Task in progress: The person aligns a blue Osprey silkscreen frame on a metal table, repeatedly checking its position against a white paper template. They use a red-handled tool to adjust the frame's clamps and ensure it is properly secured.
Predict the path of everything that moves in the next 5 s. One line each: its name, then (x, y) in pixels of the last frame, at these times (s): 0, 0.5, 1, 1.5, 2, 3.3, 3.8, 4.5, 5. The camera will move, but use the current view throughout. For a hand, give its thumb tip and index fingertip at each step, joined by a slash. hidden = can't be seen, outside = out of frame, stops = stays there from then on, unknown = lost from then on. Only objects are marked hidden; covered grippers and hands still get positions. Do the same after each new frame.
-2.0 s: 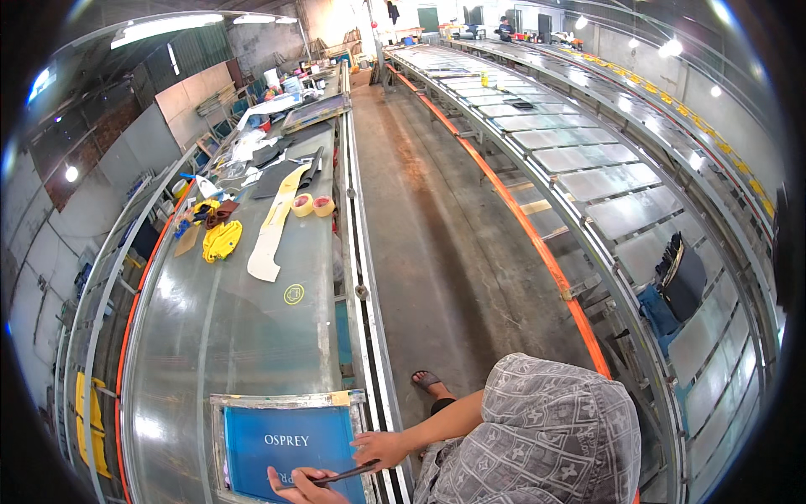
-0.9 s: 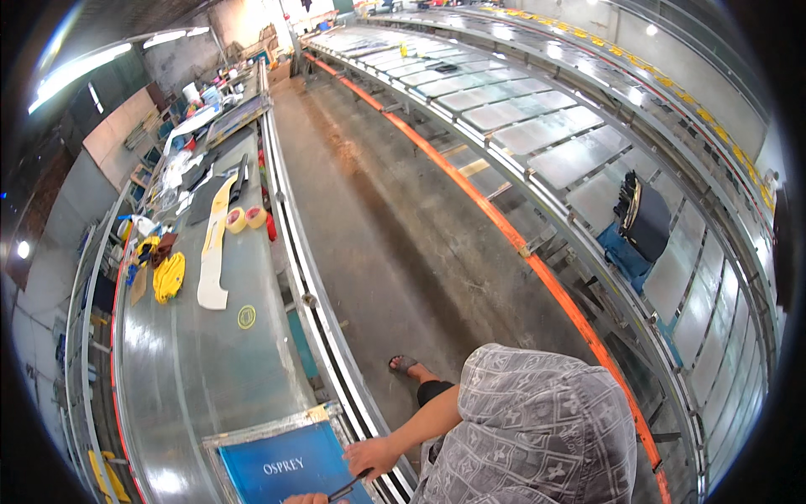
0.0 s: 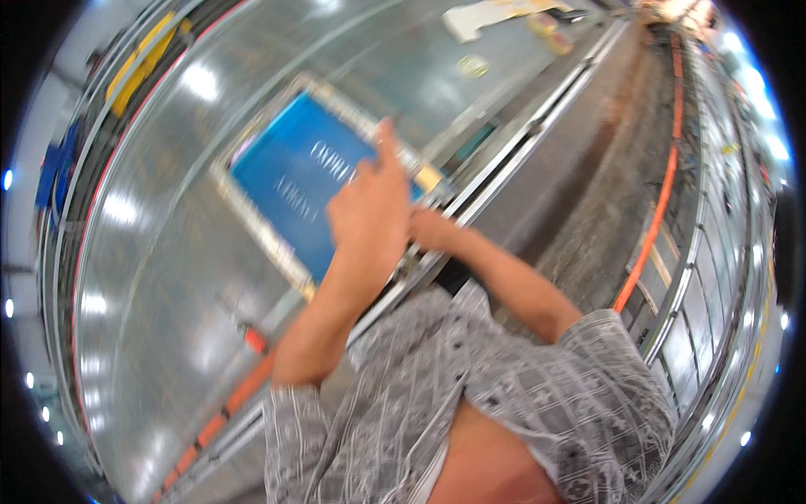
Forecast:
dark metal T-handle socket wrench: (393, 139) (373, 210) (383, 240) (399, 227) (391, 226) (450, 169) (469, 159) (370, 181) (392, 176)
left hand: (388, 187)/(378, 143) (465, 224)/(444, 210) (382, 173)/(408, 263) (423, 210)/(437, 214) (358, 189)/(409, 230) (441, 174)/(423, 181) (471, 152)/(457, 134) (383, 194)/(368, 196) (418, 183)/(386, 202)
right hand: (404, 238)/(397, 233) (386, 252)/(382, 233) (385, 252)/(384, 235) (381, 245)/(384, 231) (387, 246)/(389, 232) (527, 124)/(509, 165) (438, 201)/(459, 156) (401, 223)/(393, 224) (404, 105)/(397, 114)

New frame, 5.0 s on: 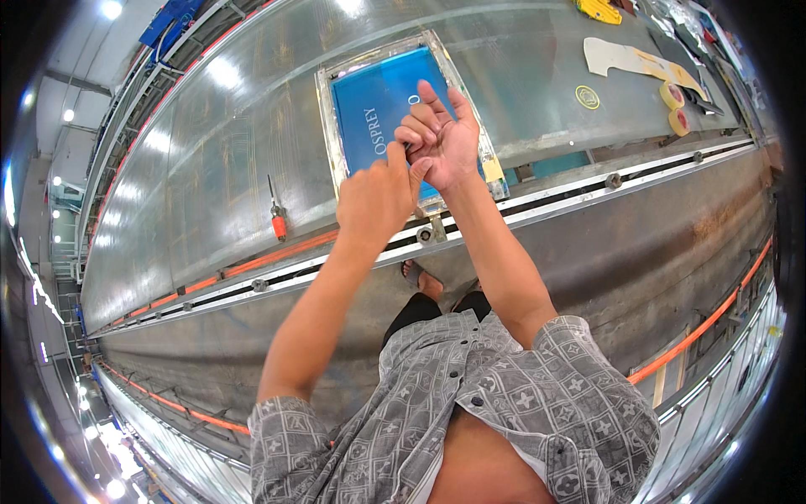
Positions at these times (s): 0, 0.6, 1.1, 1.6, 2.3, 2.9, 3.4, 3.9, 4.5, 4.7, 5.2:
dark metal T-handle socket wrench: (407, 149) (442, 127) (418, 121) (420, 153) (408, 146) (436, 126) (448, 167) (449, 184) (367, 140) (372, 153) (387, 158)
left hand: (430, 168)/(395, 169) (451, 135)/(433, 128) (426, 144)/(409, 139) (423, 176)/(393, 163) (408, 144)/(394, 147) (457, 146)/(433, 149) (446, 184)/(421, 181) (444, 188)/(431, 170) (355, 185)/(344, 176) (358, 193)/(336, 154) (388, 175)/(342, 162)
right hand: (451, 92)/(434, 95) (422, 190)/(424, 171) (418, 195)/(410, 181) (489, 112)/(475, 139) (410, 203)/(411, 202) (466, 70)/(429, 67) (489, 94)/(488, 117) (456, 222)/(471, 172) (379, 216)/(378, 208) (369, 225)/(365, 203) (408, 129)/(361, 146)

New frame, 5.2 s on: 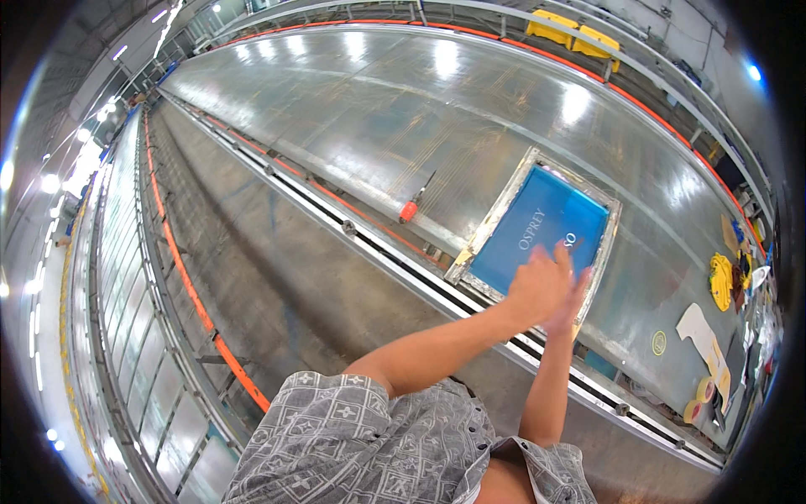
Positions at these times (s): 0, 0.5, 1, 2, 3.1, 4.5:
dark metal T-handle socket wrench: (560, 266) (563, 280) (541, 278) (579, 267) (555, 249) hidden
left hand: (564, 277)/(552, 246) (567, 278)/(566, 263) (581, 274)/(566, 268) (602, 286)/(588, 273) (576, 269)/(564, 256) (425, 243)/(428, 239)
right hand: (589, 267)/(559, 245) (612, 275)/(596, 288) (524, 286)/(526, 282) (636, 269)/(626, 277) (600, 262)/(586, 239) (542, 263)/(555, 250)

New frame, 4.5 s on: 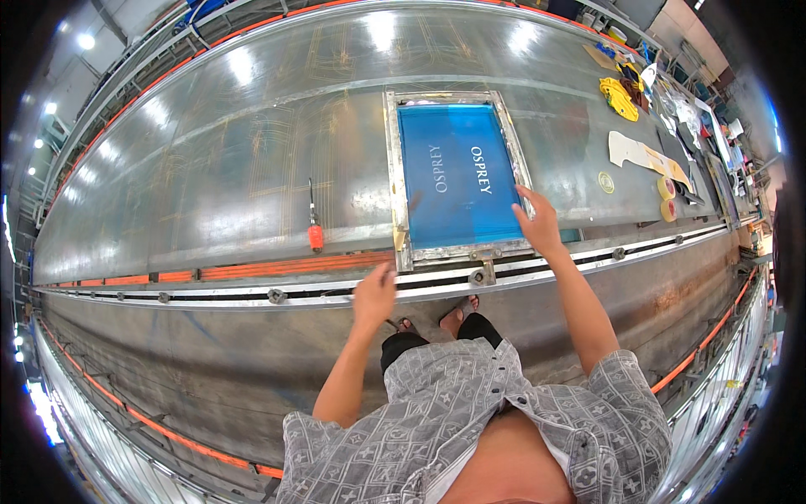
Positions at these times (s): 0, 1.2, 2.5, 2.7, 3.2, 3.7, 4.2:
blue Osprey silkscreen frame: (457, 173) (436, 193) stops
left hand: (392, 274)/(390, 268) (481, 190)/(479, 175) (480, 172)/(475, 158) (479, 171)/(475, 157) (478, 170)/(474, 158) (480, 171)/(475, 157) (479, 156)/(472, 141)
right hand: (515, 208)/(517, 187) (504, 171)/(514, 149) stops

